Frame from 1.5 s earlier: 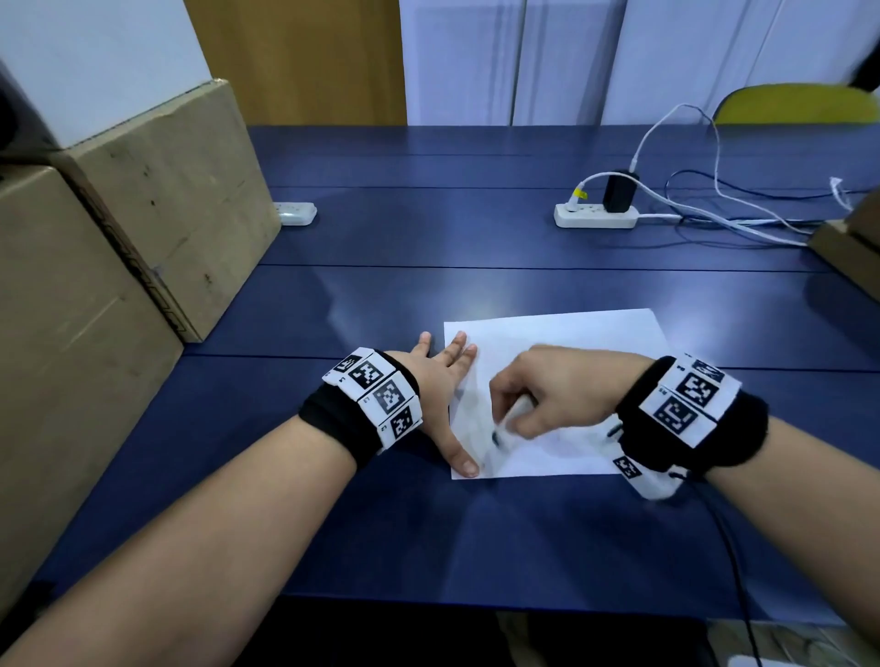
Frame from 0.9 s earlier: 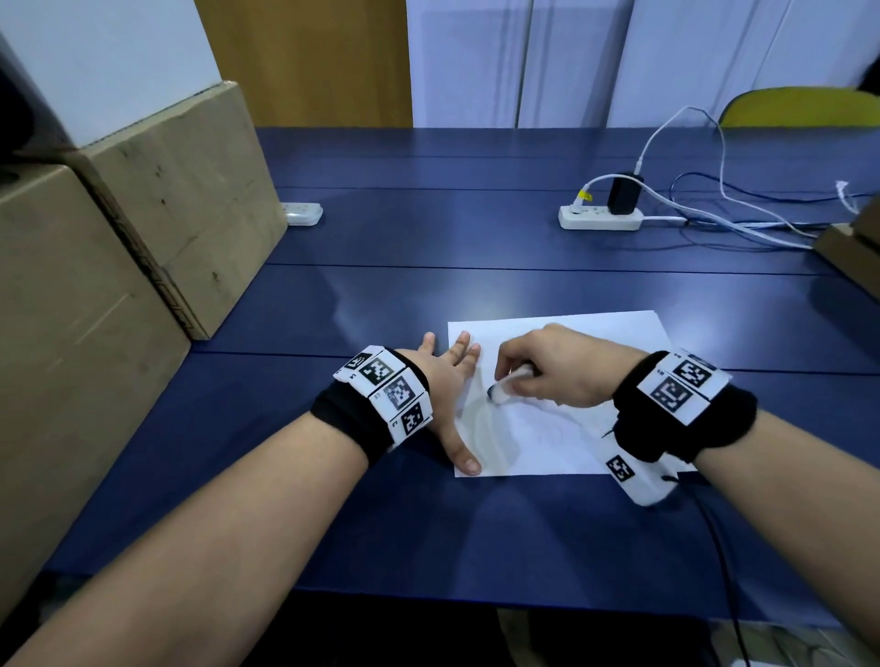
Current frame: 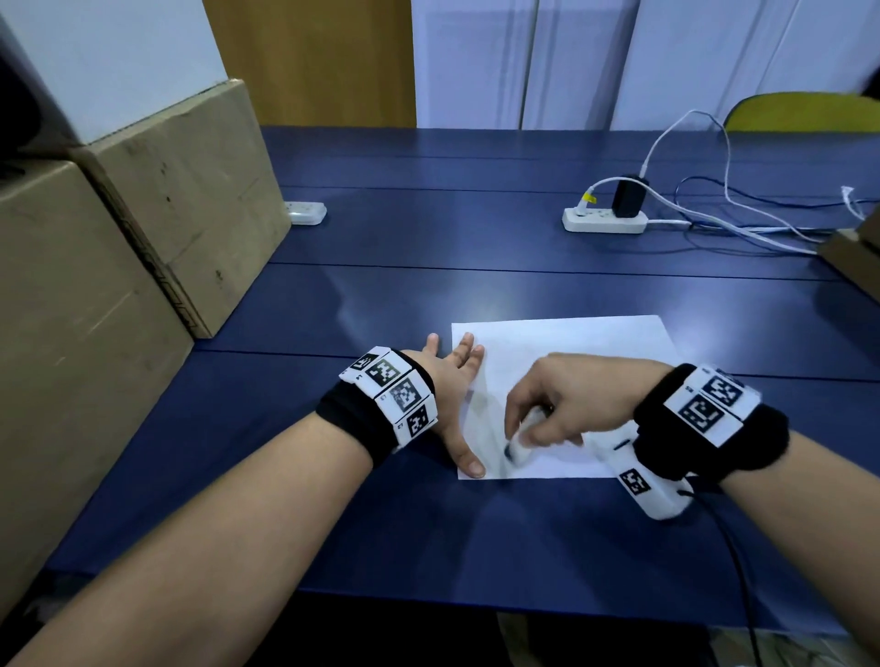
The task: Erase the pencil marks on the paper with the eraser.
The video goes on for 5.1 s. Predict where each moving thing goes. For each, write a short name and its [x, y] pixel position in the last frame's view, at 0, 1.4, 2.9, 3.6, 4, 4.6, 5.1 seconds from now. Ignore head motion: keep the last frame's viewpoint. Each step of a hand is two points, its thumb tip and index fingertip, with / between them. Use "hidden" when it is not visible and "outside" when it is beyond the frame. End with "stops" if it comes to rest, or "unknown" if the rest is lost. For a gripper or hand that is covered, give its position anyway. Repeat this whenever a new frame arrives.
white eraser with a dark tip: [524, 439] [521, 380] [524, 373] [521, 415] [522, 397] [531, 403] [543, 434]
left hand: [475, 476]/[478, 347] [476, 477]/[479, 348] [498, 459]/[495, 349] [500, 466]/[495, 349] [500, 470]/[489, 362] [497, 468]/[493, 350] [498, 465]/[494, 347]
right hand: [524, 432]/[508, 432] [515, 382]/[510, 381] [522, 374]/[517, 372] [526, 411]/[516, 409] [524, 397]/[516, 395] [532, 403]/[520, 400] [541, 436]/[531, 433]

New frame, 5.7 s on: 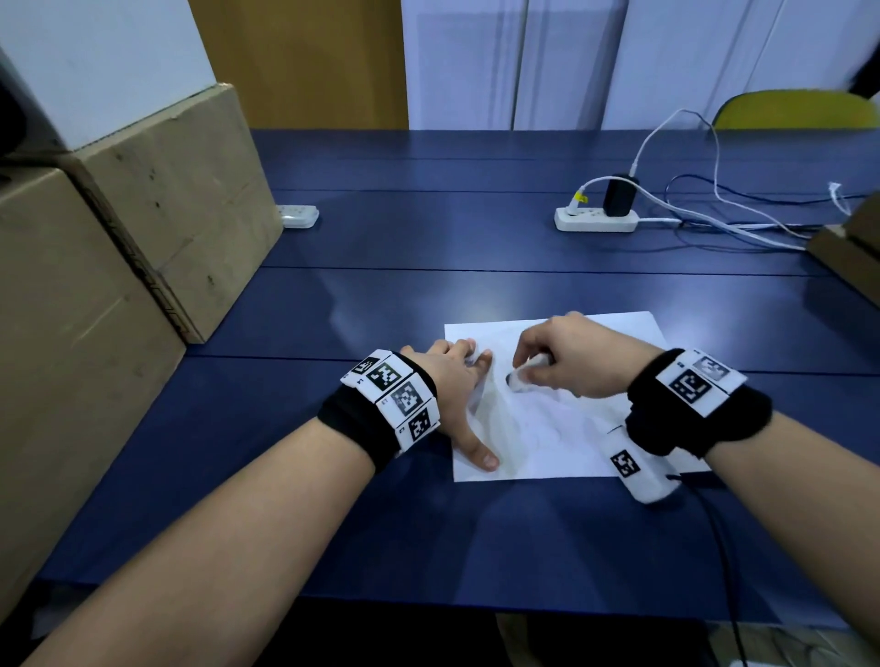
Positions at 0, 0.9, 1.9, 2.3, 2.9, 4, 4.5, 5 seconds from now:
white eraser with a dark tip: [527, 373] [542, 437] [527, 383] [529, 376] [542, 434] [538, 421] [536, 422] [538, 376]
right hand: [522, 374]/[517, 372] [540, 434]/[527, 432] [523, 389]/[524, 386] [524, 379]/[524, 379] [540, 438]/[534, 436] [537, 417]/[531, 415] [534, 420]/[528, 418] [532, 380]/[534, 380]

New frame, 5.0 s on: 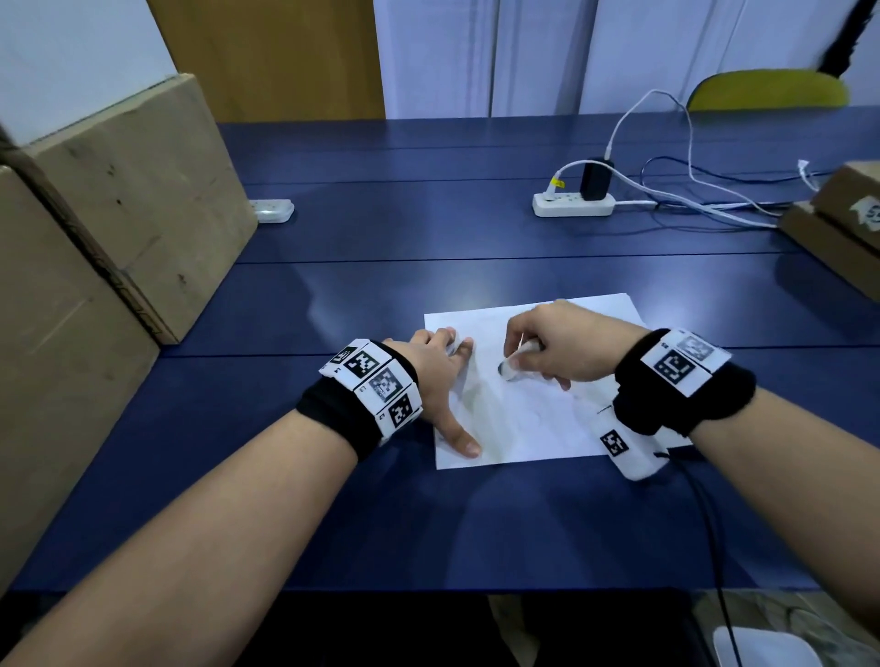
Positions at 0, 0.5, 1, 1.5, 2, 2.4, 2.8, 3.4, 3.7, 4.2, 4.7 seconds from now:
white eraser with a dark tip: [517, 362] [518, 402] [529, 413] [524, 382] [529, 388] [520, 388] [525, 401] [519, 372] [533, 415] [520, 363] [525, 375]
left hand: [475, 455]/[467, 335] [477, 455]/[468, 337] [476, 455]/[467, 336] [477, 454]/[468, 336] [478, 461]/[473, 353] [487, 448]/[480, 360] stops
right hand: [511, 365]/[513, 366] [518, 403]/[512, 402] [523, 421]/[522, 415] [516, 391]/[517, 386] [526, 395]/[527, 391] [520, 388]/[514, 388] [523, 403]/[521, 399] [518, 378]/[514, 370] [531, 420]/[522, 411] [516, 369]/[512, 362] [521, 384]/[517, 378]

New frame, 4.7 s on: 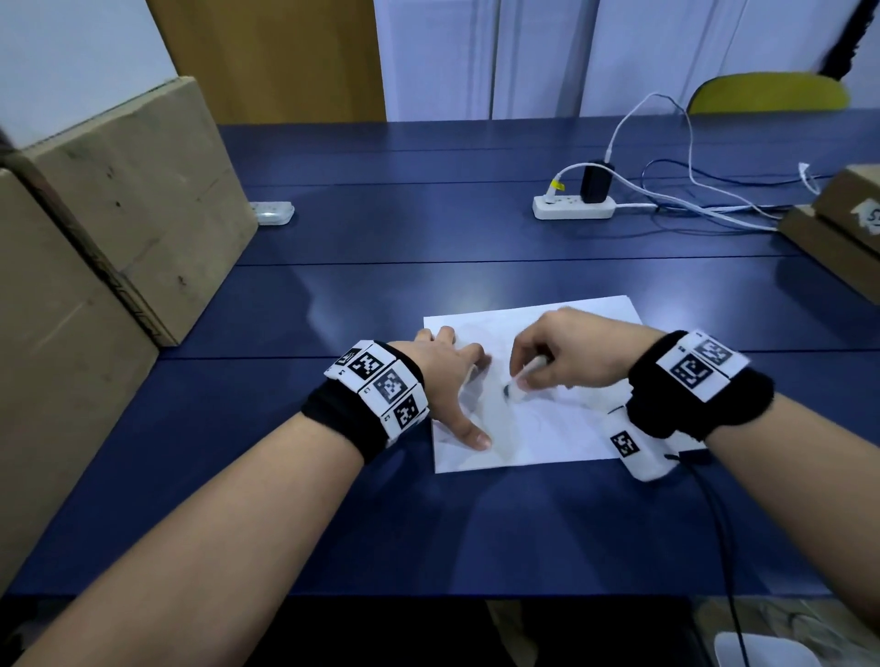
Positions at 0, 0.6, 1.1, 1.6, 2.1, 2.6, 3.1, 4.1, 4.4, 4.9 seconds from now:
white eraser with a dark tip: [524, 378] [527, 406] [525, 364] [542, 412] [550, 423] [531, 371] [543, 400] [530, 388] [536, 380] [547, 415]
right hand: [520, 387]/[516, 381] [527, 409]/[528, 401] [520, 369]/[521, 364] [538, 417]/[535, 410] [546, 431]/[542, 422] [522, 382]/[530, 375] [540, 409]/[539, 401] [528, 395]/[519, 386] [531, 389]/[527, 382] [542, 419]/[534, 413]

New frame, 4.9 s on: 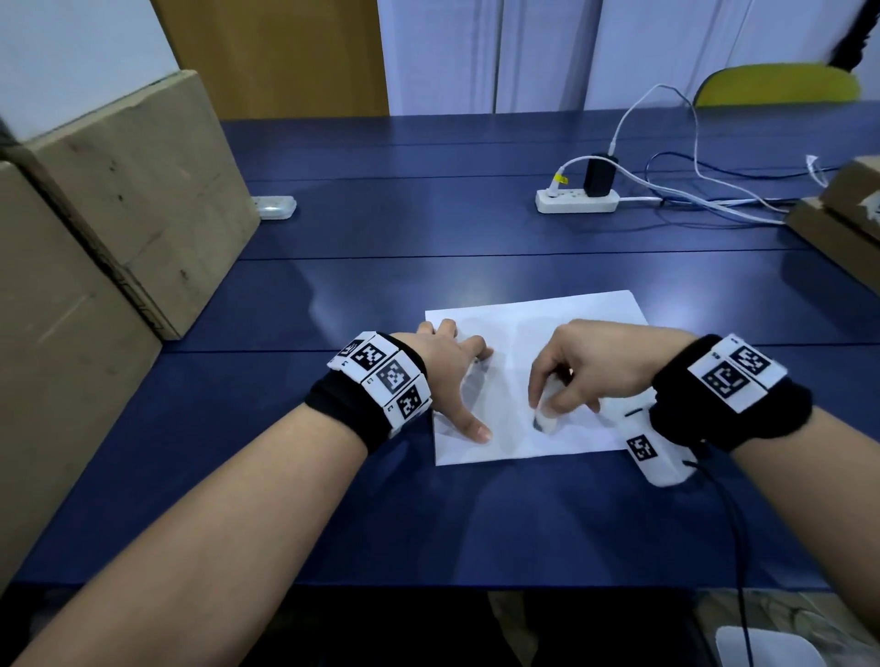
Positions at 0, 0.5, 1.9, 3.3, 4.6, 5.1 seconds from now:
white eraser with a dark tip: [549, 408] [534, 376] [529, 372] [583, 400] [558, 323] [563, 315]
left hand: [487, 446]/[479, 356] [488, 446]/[480, 355] [489, 448]/[479, 357] [497, 417]/[487, 351] [551, 386]/[523, 299] [552, 387]/[524, 298]
right hand: [543, 412]/[535, 406] [528, 386]/[526, 377] [534, 373]/[524, 374] [592, 422]/[567, 387] [561, 334]/[546, 320] [562, 329]/[553, 312]

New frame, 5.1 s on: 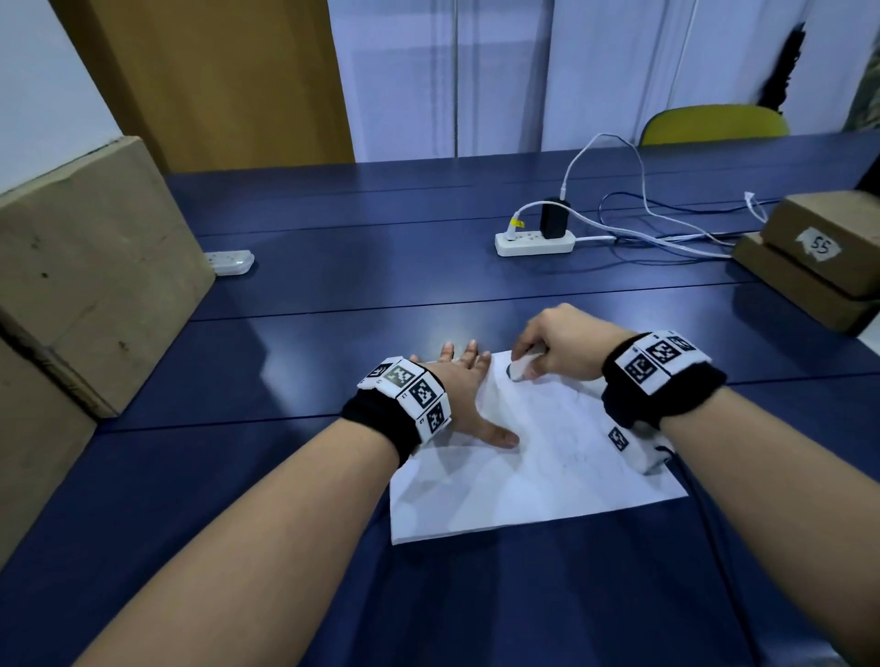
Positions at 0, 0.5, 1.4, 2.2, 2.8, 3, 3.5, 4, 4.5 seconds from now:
white eraser with a dark tip: [524, 366] [532, 397] [524, 363] [526, 374] [524, 372] [536, 397] [533, 380] [529, 360] [537, 399]
right hand: [523, 380]/[514, 362] [536, 408]/[519, 392] [519, 370]/[511, 358] [525, 374]/[515, 371] [525, 372]/[518, 369] [537, 393]/[527, 390] [532, 377]/[525, 374] [525, 358]/[521, 354] [536, 396]/[528, 392]

